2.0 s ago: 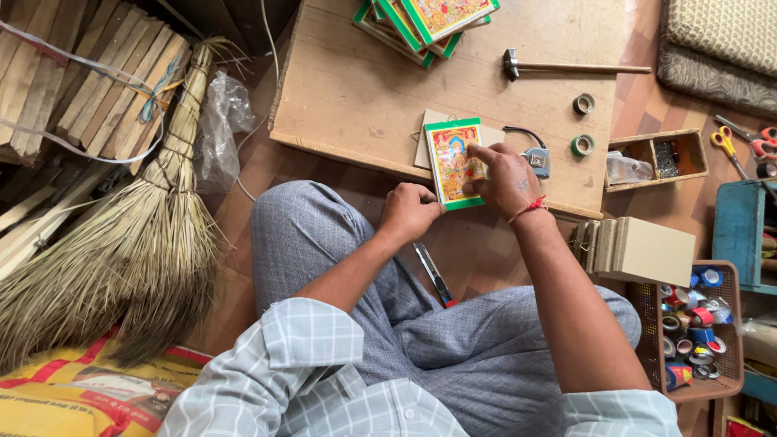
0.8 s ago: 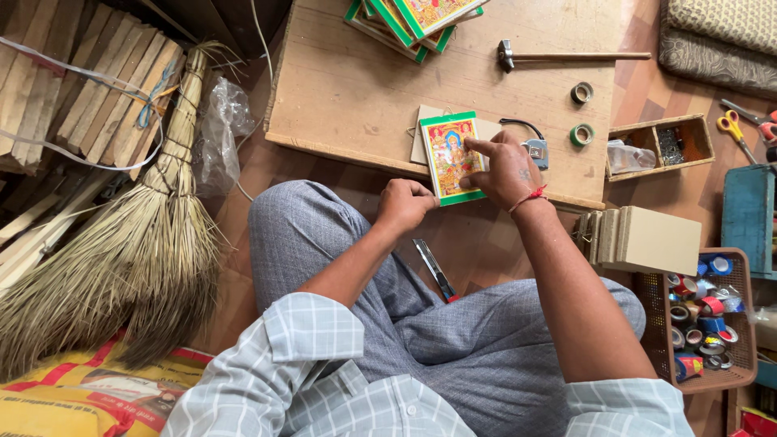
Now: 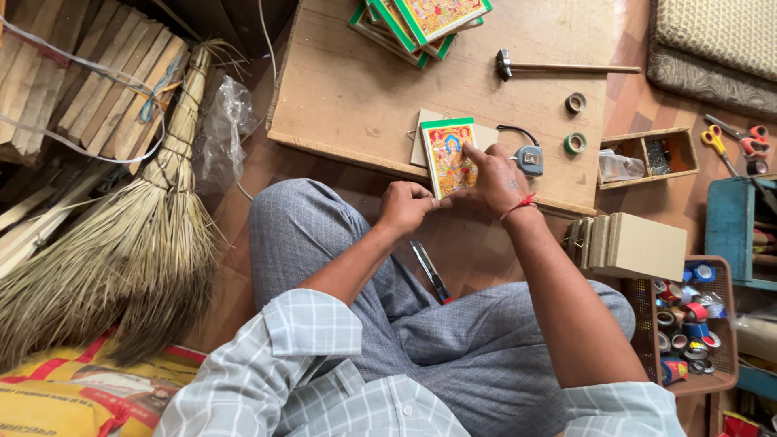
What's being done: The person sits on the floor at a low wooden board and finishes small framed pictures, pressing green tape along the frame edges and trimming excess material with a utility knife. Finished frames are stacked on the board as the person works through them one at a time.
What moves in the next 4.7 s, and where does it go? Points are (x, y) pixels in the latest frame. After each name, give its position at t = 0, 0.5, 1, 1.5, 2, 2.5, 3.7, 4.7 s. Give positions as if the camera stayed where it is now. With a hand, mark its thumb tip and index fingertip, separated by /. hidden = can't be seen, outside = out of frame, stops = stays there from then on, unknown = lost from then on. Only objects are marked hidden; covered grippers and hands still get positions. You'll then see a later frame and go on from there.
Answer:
green-edged framed deity picture: (450, 158) (452, 162) (453, 152) (455, 150) (457, 150) (459, 151) (462, 147) outside
utility knife with red end: (430, 271) (430, 271) (430, 271) (432, 250) (463, 255) (450, 222) (424, 264) (424, 264)
left hand: (441, 201)/(434, 204) (442, 200)/(438, 202) (441, 189)/(437, 193) (443, 187)/(440, 188) (438, 185)/(434, 182) (435, 187)/(435, 185) (429, 174)/(428, 185) (435, 166)/(437, 177)
right hand: (449, 203)/(466, 146) (482, 195)/(461, 150) (496, 176)/(496, 142) (434, 253)/(434, 247) (465, 235)/(474, 216) (446, 225)/(446, 193) (442, 189)/(471, 173) (391, 35)/(454, 18)

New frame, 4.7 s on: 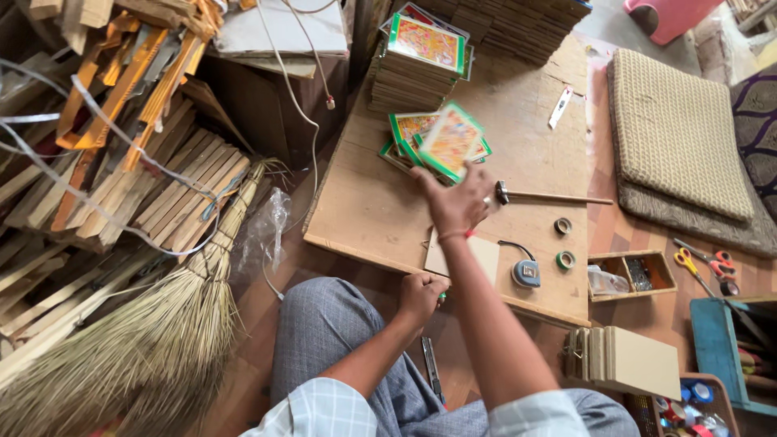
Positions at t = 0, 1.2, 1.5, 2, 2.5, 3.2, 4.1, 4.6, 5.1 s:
small green tape roll: (442, 297) (430, 294) (429, 299) (427, 309) (425, 318) (414, 314) (438, 318) (453, 320) hidden
plain beige backing board: (645, 362) (631, 354) (651, 328) (493, 297) (459, 278) (448, 275) (453, 267) (453, 267) hidden
colourful deity picture print: hidden hidden hidden hidden hidden outside (665, 404) (497, 303) (470, 277)
left hand: (448, 278)/(449, 289) (437, 276)/(438, 283) (452, 284)/(450, 285) (478, 327)/(472, 316) (438, 297)/(431, 306) (428, 295)/(424, 299) (486, 340)/(480, 323) (463, 304)/(463, 306) (447, 276)/(448, 259)
right hand: (417, 174)/(467, 165) (595, 360)/(668, 350) (623, 333)/(669, 323) (522, 318)/(481, 311) (480, 313)/(473, 307) outside outside (530, 309)/(553, 295) (492, 288)/(493, 287)

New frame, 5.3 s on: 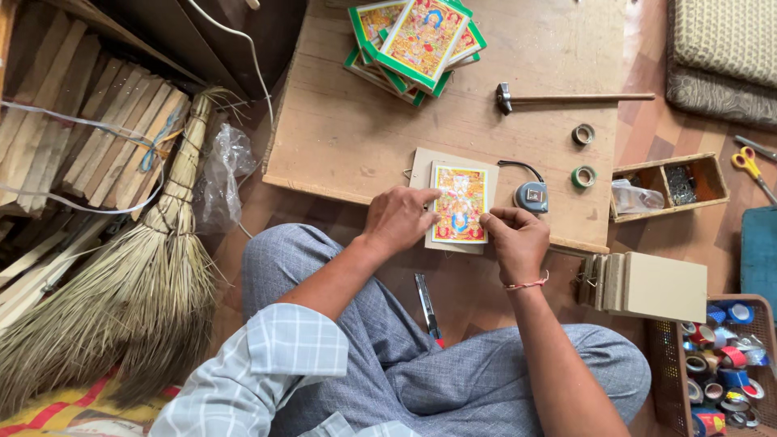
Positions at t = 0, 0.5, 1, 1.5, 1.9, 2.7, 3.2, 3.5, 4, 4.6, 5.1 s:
blue-grey tape measure: (532, 198) (532, 198) (532, 198) (532, 198) (532, 198) (532, 198) (532, 198) (532, 198) (532, 198) (532, 195) (519, 163)
right hand: (485, 214)/(490, 212) (481, 217)/(487, 214) (480, 217)/(486, 215) (480, 218)/(486, 216) (480, 218)/(486, 216) (479, 219)/(485, 216) (480, 218)/(485, 216) (480, 219)/(485, 216) (479, 219)/(486, 216) (522, 204)/(541, 198) (501, 175)/(532, 158)

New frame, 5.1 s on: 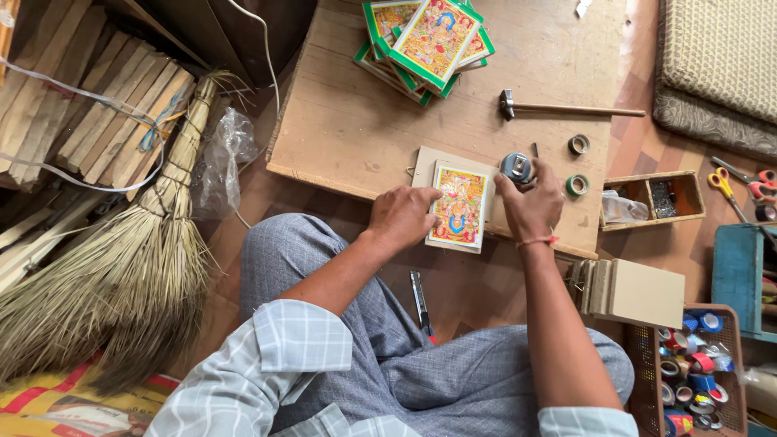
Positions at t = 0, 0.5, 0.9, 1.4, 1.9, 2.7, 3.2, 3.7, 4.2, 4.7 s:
blue-grey tape measure: (518, 169) (462, 188) stops
left hand: (436, 220)/(440, 195) (434, 218)/(440, 194) (435, 222)/(424, 209) (431, 249)/(426, 227) (447, 274)/(460, 230) (450, 270)/(434, 269) (439, 248)/(423, 241) (441, 243)/(430, 241) stops
right hand: (501, 179)/(531, 165) (458, 207)/(467, 173) (488, 249)/(494, 236) (487, 257)/(498, 240) (458, 270)/(453, 258) (468, 263)/(468, 262) (490, 245)/(491, 244) (489, 243)/(491, 245) (488, 244)/(489, 247) (488, 243)/(493, 240)

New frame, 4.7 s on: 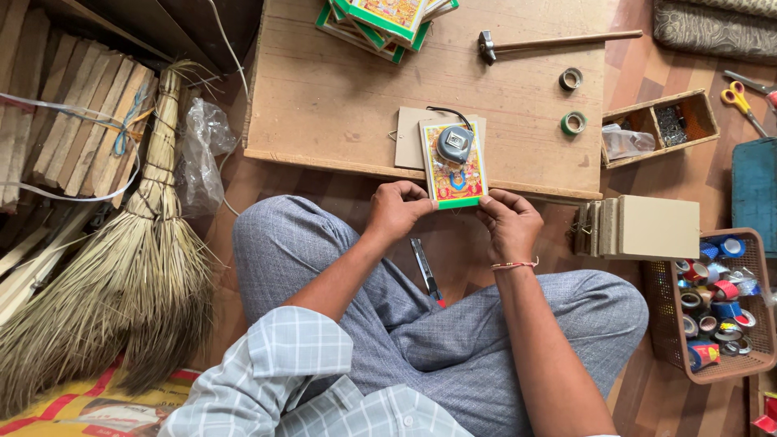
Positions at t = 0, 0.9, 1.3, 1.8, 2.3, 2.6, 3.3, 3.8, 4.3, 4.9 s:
utility knife with red end: (427, 272) (427, 272) (427, 272) (427, 272) (419, 251) (441, 269) (458, 236) (447, 231) (433, 240) (435, 266)
left hand: (433, 203)/(426, 201) (430, 204)/(424, 202) (436, 204)/(432, 208) (439, 199)/(435, 206) (437, 195)/(428, 193) (433, 197)/(434, 171) stops
right hand: (486, 196)/(491, 191) (484, 196)/(490, 192) (449, 203)/(484, 191) (488, 187)/(490, 186) (421, 253)/(426, 246) (445, 241)/(450, 237) (451, 251)/(465, 216) (443, 245)/(449, 216) (434, 255)/(432, 234) (433, 199)/(466, 174)

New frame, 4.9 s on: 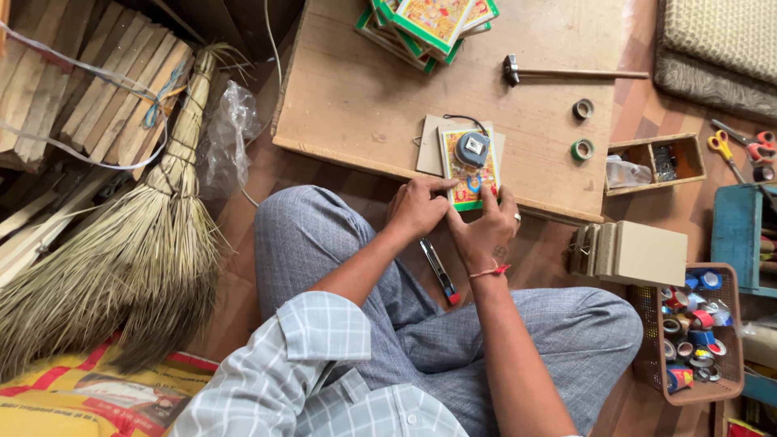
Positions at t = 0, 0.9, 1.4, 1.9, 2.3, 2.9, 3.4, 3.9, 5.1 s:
small green tape roll: hidden (446, 214) (423, 184) (433, 220) (436, 219) (438, 222) (454, 218) (463, 222) hidden
colourful deity picture print: (469, 168) (470, 159) (491, 195) (461, 169) (465, 167) stops
blue-grey tape measure: (472, 148) (512, 149) (544, 163) (544, 163) (543, 164) (473, 164) stops
left hand: (442, 200)/(453, 179) (460, 198)/(457, 203) (430, 152)/(439, 173) (451, 195)/(442, 211) (454, 193)/(446, 207) (456, 199)/(447, 211) (452, 224)/(456, 192) (466, 234)/(472, 188) (450, 207)/(421, 211)
right hand: (448, 207)/(483, 187) (498, 160)/(517, 140) (525, 177)/(513, 175) (488, 210)/(488, 211) (527, 168)/(547, 148) (497, 187)/(518, 165) (478, 230)/(471, 220) (473, 225)/(471, 217) (494, 208)/(497, 210)

